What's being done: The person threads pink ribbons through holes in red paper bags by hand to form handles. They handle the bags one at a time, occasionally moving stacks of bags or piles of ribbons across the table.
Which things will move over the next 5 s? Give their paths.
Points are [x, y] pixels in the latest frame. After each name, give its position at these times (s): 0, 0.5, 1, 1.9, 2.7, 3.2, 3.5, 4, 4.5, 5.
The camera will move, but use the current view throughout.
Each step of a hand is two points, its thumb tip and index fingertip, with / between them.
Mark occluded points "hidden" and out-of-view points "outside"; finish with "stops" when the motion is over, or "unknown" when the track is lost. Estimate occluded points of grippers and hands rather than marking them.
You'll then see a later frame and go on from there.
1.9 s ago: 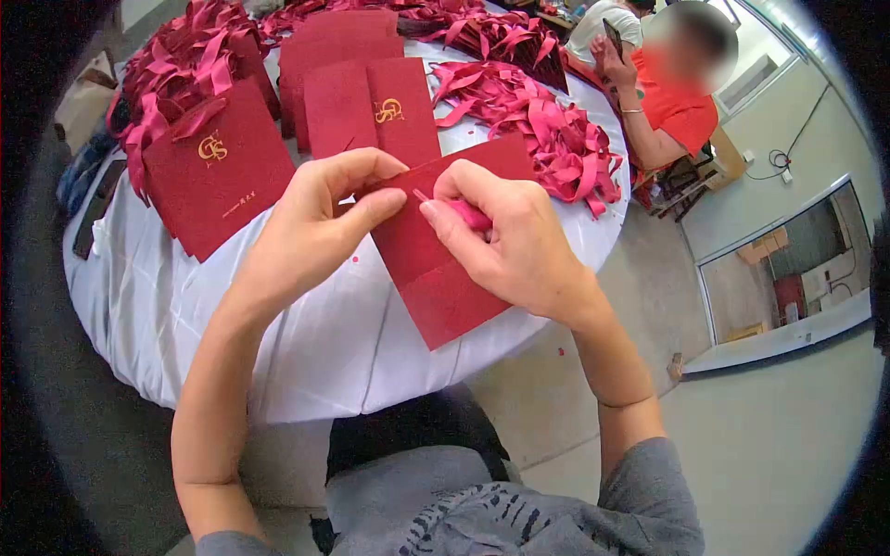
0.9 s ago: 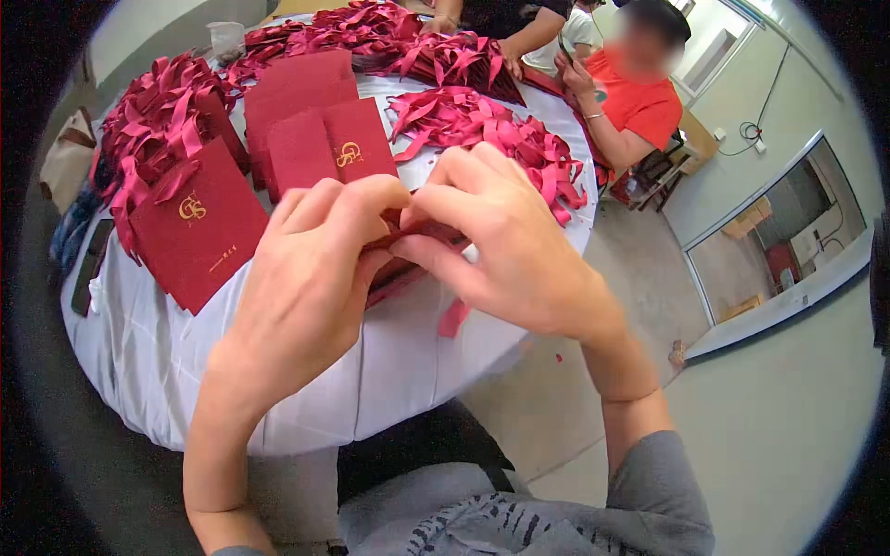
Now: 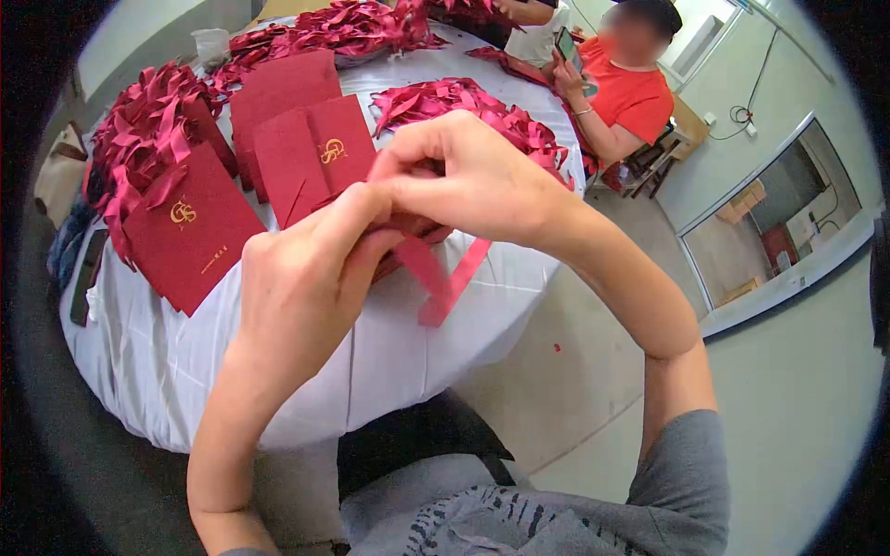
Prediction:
red paper bag with gold logo: [400, 239] [430, 217] [424, 214] [443, 204] [413, 222] [420, 245] [427, 242] [452, 212] [451, 197] [441, 203]
pink satin ribbon: [437, 285] [403, 254] [393, 252] [457, 254] [421, 233] [391, 255] [396, 259] [453, 291] [455, 283] [438, 269]
left hand: [390, 233]/[387, 207] [403, 249]/[407, 224] [388, 235]/[396, 212] [398, 206]/[429, 162] [382, 169]/[390, 155] [405, 189]/[417, 174] [414, 192]/[422, 178] [438, 205]/[454, 175] [433, 208]/[448, 172] [425, 195]/[440, 167]
right hand: [379, 189]/[383, 196] [331, 77]/[336, 93] [435, 84]/[442, 119] [544, 290]/[544, 279] [515, 198]/[492, 188] [459, 194]/[457, 199] [453, 202]/[465, 212] [469, 209]/[491, 212] [454, 205]/[462, 206] [452, 202]/[465, 198]

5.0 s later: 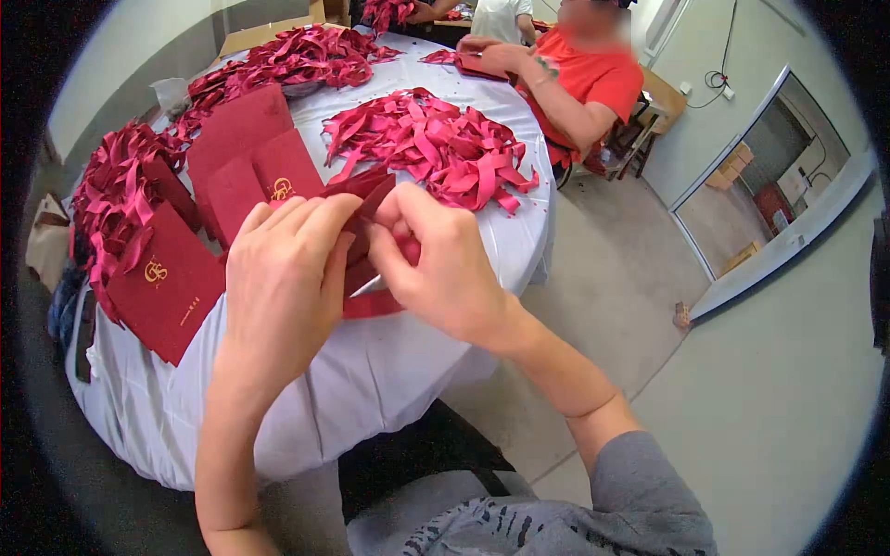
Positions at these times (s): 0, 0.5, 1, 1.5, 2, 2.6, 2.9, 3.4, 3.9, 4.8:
red paper bag with gold logo: [356, 239] [354, 241] [363, 244] [362, 238] [368, 243] [382, 255] [383, 262] [395, 256] [393, 255] [354, 306]
pink satin ribbon: [370, 304] [366, 288] [380, 304] [379, 293] [389, 297] [408, 299] [401, 302] [379, 188] [394, 164] [352, 243]
left hand: [340, 234]/[347, 203] [332, 228]/[341, 199] [345, 227]/[359, 200] [336, 230]/[359, 166] [347, 238]/[367, 162] [364, 251]/[362, 232] [361, 251]/[358, 234] [361, 249]/[366, 237] [368, 245]/[363, 237] [219, 188]/[222, 195]
right hand: [374, 233]/[387, 226] [377, 229]/[387, 230] [367, 227]/[378, 232] [383, 230]/[397, 221] [394, 212]/[405, 179] [378, 227]/[399, 203] [377, 219]/[382, 215] [405, 66]/[389, 77] [379, 204]/[353, 203] [390, 171]/[371, 174]

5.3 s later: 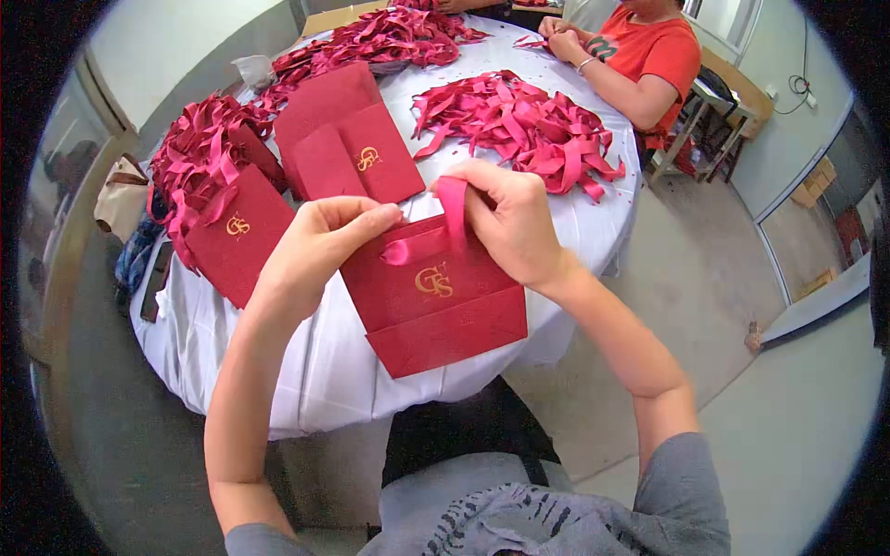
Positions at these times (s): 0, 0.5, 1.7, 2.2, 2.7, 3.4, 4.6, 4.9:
red paper bag with gold logo: [435, 289] [438, 302] [438, 230] [441, 228] [451, 238] [427, 233] [452, 199] [393, 188]
pink satin ribbon: [421, 243] [424, 243] [342, 182] [382, 173] [400, 163] hidden [355, 134] [399, 121]
pink satin ribbon: hidden hidden hidden hidden hidden hidden [559, 175] [525, 172]
left hand: [388, 207]/[398, 218] [376, 207]/[375, 211] [356, 220]/[370, 198] [365, 188]/[368, 170] [382, 199]/[396, 175] [328, 195]/[350, 158] [384, 175]/[395, 159] [323, 174]/[333, 159]
right hand: [454, 184]/[443, 178] [462, 188]/[464, 201] [427, 202]/[427, 176] [438, 205]/[426, 184] [425, 188]/[422, 159] [408, 216]/[392, 155] [565, 161]/[579, 167] [527, 159]/[534, 155]

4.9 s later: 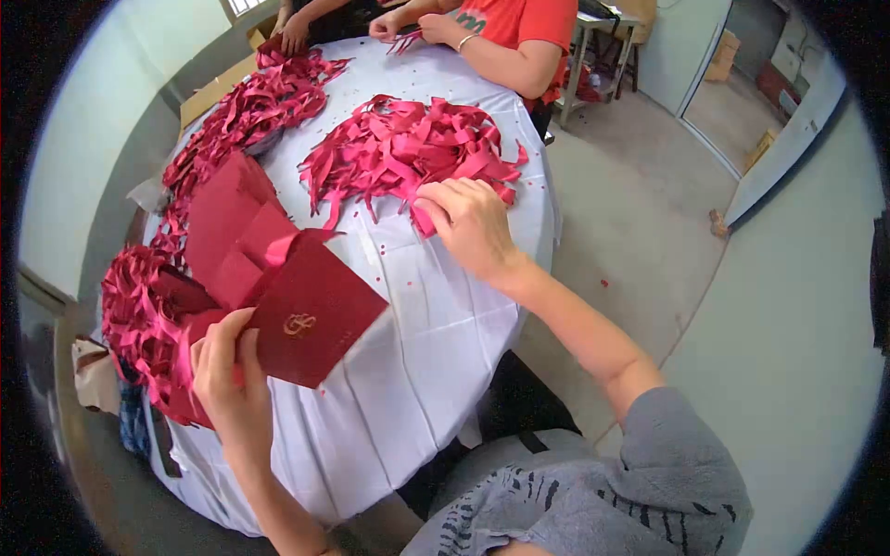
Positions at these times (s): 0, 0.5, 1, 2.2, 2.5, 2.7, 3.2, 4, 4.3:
red paper bag with gold logo: [309, 313] [264, 329] [263, 337] [278, 356] [280, 345] [289, 349] [297, 354] [301, 351] [297, 345]
pink satin ribbon: [282, 247] [183, 345] [183, 351] [187, 351] [236, 269] [234, 274] hidden hidden hidden
pink satin ribbon: [423, 220] [387, 325] [372, 327] [345, 380] [336, 379] [296, 321] [300, 334] [303, 346] [303, 353]
left hand: [246, 333]/[246, 316] [226, 338]/[221, 316] [228, 346]/[218, 325] [238, 353]/[234, 328] [235, 351]/[228, 326] [239, 351]/[234, 323] [248, 354]/[245, 321] [252, 357]/[253, 324] [260, 360]/[254, 324]
right hand: [419, 206]/[424, 199] [422, 324]/[413, 314] [350, 326]/[370, 307] [274, 339]/[266, 347] [265, 343]/[266, 341] [268, 335]/[267, 326] [272, 334]/[272, 328] [275, 350]/[277, 342] [282, 348]/[282, 346]

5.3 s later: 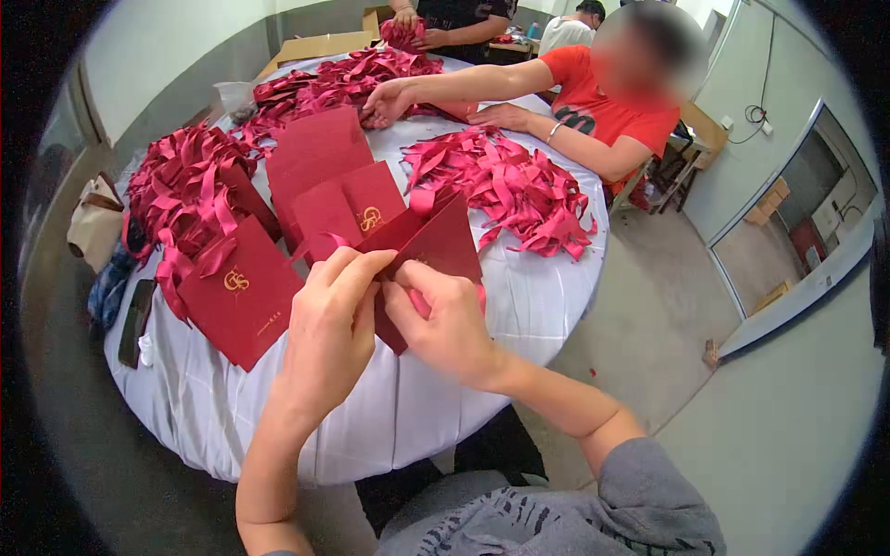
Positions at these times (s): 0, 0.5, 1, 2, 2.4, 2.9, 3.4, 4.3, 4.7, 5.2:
red paper bag with gold logo: [428, 264] [429, 258] [427, 267] [413, 326] [411, 325] [418, 313] [455, 280] [415, 322] [434, 316] [440, 303]
pink satin ribbon: [420, 203] [417, 200] [418, 203] [407, 242] [409, 242] [420, 234] [452, 227] [381, 264] [374, 265] [370, 263]
pink satin ribbon: [420, 302] [425, 290] [429, 290] [443, 305] [440, 306] [440, 310] [450, 307] [467, 340] [475, 355] [456, 359]
left hand: [371, 290]/[388, 256] [375, 291]/[394, 253] [362, 286]/[381, 244] [376, 298]/[389, 268] [376, 300]/[390, 274] [381, 301]/[393, 272] [393, 308]/[423, 273] [388, 306]/[395, 291] [387, 314]/[386, 290] [388, 311]/[379, 288]
right hand: [389, 288]/[402, 296] [393, 282]/[401, 286] [393, 282]/[409, 297] [410, 301]/[418, 314] [406, 302]/[415, 309] [405, 304]/[415, 315] [413, 299]/[407, 310] [407, 312]/[409, 290] [410, 286]/[424, 290] [388, 301]/[397, 278]

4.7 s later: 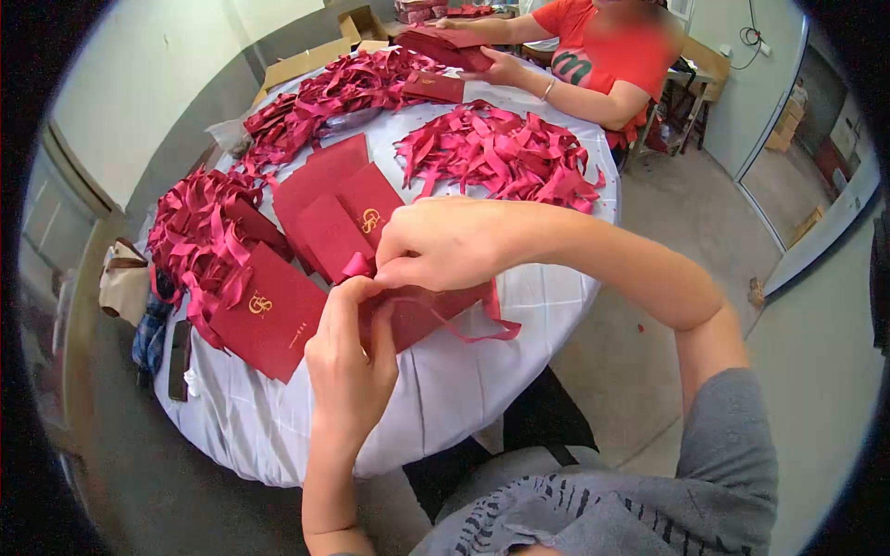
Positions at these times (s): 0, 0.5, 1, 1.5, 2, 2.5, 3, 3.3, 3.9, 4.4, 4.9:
red paper bag with gold logo: [424, 303] [429, 289] [441, 293] [442, 286] [430, 289] [439, 283] [441, 267] [444, 262] [413, 280] [413, 296] [427, 297]
pink satin ribbon: [357, 265] [354, 265] [430, 244] [431, 233] [446, 229] [416, 225] [416, 227] [418, 226] [362, 215] [371, 225] [378, 228]
pink satin ribbon: [470, 335] [457, 340] [426, 313] [405, 302] [412, 303] [441, 304] [446, 308] [447, 306] [404, 296] [423, 263] [440, 265]
left hand: [381, 308]/[372, 287] [382, 306]/[365, 287] [390, 310]/[382, 297] [389, 301]/[398, 275] [387, 301]/[392, 278] [416, 273]/[427, 228] [417, 262]/[420, 245] [423, 260]/[422, 241] [360, 244]/[362, 239] [381, 258]/[383, 246] [390, 259]/[393, 246]
right hand: [391, 279]/[411, 280] [378, 297]/[388, 272] [349, 226]/[364, 221] [294, 189]/[304, 190] [398, 252]/[412, 223] [445, 260]/[443, 233] [443, 318]/[451, 302] [450, 322]/[451, 307] [473, 300]/[465, 293] [503, 222]/[493, 203] [524, 217]/[501, 192]

